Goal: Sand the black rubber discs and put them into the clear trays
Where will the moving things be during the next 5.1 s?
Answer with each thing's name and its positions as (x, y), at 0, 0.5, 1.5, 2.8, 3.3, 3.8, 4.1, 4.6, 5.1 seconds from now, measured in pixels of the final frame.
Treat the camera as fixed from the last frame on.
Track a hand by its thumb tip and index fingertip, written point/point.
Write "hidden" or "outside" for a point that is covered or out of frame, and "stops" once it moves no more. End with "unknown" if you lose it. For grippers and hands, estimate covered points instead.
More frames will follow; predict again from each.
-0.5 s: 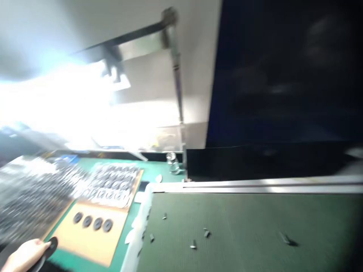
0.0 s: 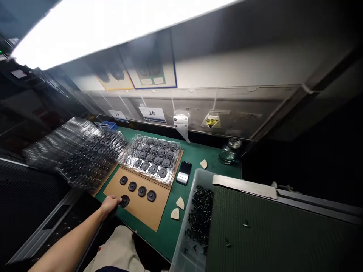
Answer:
black rubber disc: hidden (110, 202) hidden hidden (102, 227) (99, 228) (97, 230) (95, 229) (93, 234)
black rubber disc: hidden (141, 190) (149, 207) stops
black rubber disc: hidden (133, 209) (138, 202) stops
cream sanding block: (175, 214) (175, 214) (175, 214) (176, 213) (122, 228) (109, 229) (108, 227) (103, 235) (104, 229)
left hand: (126, 196)/(124, 196) (126, 192)/(123, 197) (112, 213)/(114, 214) unknown

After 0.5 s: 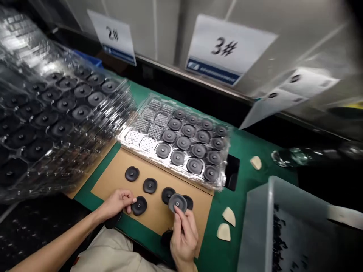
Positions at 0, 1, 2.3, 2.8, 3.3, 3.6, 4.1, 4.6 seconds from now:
black rubber disc: (113, 220) hidden hidden outside outside outside outside outside
black rubber disc: (178, 204) (183, 223) stops
black rubber disc: (167, 239) (163, 215) stops
cream sanding block: (223, 232) (223, 232) (225, 232) outside outside outside outside outside
left hand: (139, 198)/(134, 205) (125, 251)/(127, 245) unknown
right hand: (178, 219)/(175, 208) outside (224, 242)/(230, 240) outside outside outside outside outside

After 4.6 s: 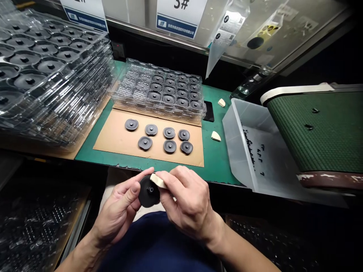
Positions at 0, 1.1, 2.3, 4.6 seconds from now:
black rubber disc: (150, 190) (138, 186) (131, 180) (108, 206)
cream sanding block: (159, 181) (145, 192) (136, 193) hidden
left hand: (138, 179)/(148, 168) (127, 180)/(136, 167) (123, 187)/(125, 165) (101, 193)/(110, 192)
right hand: (165, 188)/(158, 182) (155, 190)/(153, 196) (149, 187)/(153, 197) unknown

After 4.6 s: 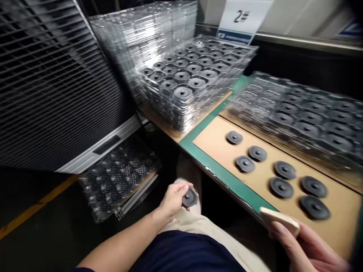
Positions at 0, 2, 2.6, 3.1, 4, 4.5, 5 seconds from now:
black rubber disc: (234, 138) (233, 144) (255, 227) (252, 216) (245, 213) (245, 220) (241, 210)
cream sanding block: hidden outside (303, 252) outside (318, 270) (308, 244) (304, 259)
left hand: (189, 183)/(192, 186) (244, 154)/(252, 143) (278, 250)/(274, 213) (291, 249)/(268, 200) (273, 225)/(259, 195) (269, 216)/(266, 202) (262, 207)/(257, 193)

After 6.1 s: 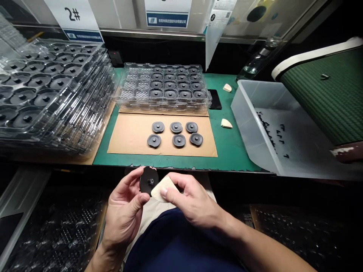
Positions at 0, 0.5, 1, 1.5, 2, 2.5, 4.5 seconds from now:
black rubber disc: (149, 181) (154, 210) (144, 182) (151, 208) (147, 184) (147, 191) hidden
cream sanding block: (164, 189) (156, 201) (159, 187) (152, 196) (155, 186) (157, 181) (167, 163)
left hand: (148, 190)/(138, 169) (147, 187)/(163, 195) (146, 193)/(134, 169) (144, 188)/(155, 190) (149, 194)/(138, 172) (141, 199)/(139, 174) (44, 215)/(40, 216)
right hand: (162, 186)/(168, 196) (161, 202)/(151, 197) (158, 190)/(167, 198) (159, 199)/(151, 196) (153, 190)/(162, 200) (159, 185)/(165, 190) (162, 165)/(168, 161)

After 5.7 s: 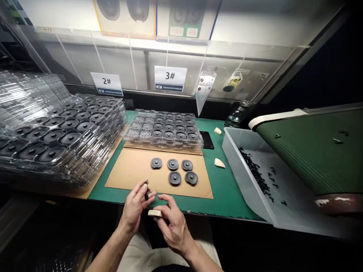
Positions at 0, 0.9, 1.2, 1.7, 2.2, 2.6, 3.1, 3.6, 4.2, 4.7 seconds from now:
black rubber disc: (147, 190) (140, 217) (141, 223) (142, 224) (141, 221) (142, 223) (144, 225) (142, 223) (133, 218) (136, 235)
cream sanding block: (155, 214) (166, 209) (157, 221) (155, 213) (160, 228) (158, 231) (156, 214) (155, 213) (150, 221) (131, 239)
left hand: (147, 186)/(148, 181) (139, 225)/(137, 200) (136, 227)/(138, 203) (134, 220)/(138, 203) (133, 216)/(140, 202) (132, 215)/(141, 204) (135, 215)/(145, 205) (134, 217)/(141, 204) (124, 213)/(131, 199) (129, 216)/(144, 215)
right hand: (159, 218)/(153, 213) (165, 211)/(164, 215) (159, 225)/(157, 227) (158, 222)/(161, 228) (160, 223)/(164, 230) (158, 226)/(162, 235) (156, 221)/(158, 227) (154, 218)/(157, 225) (151, 225)/(156, 232) (141, 232)/(136, 231)

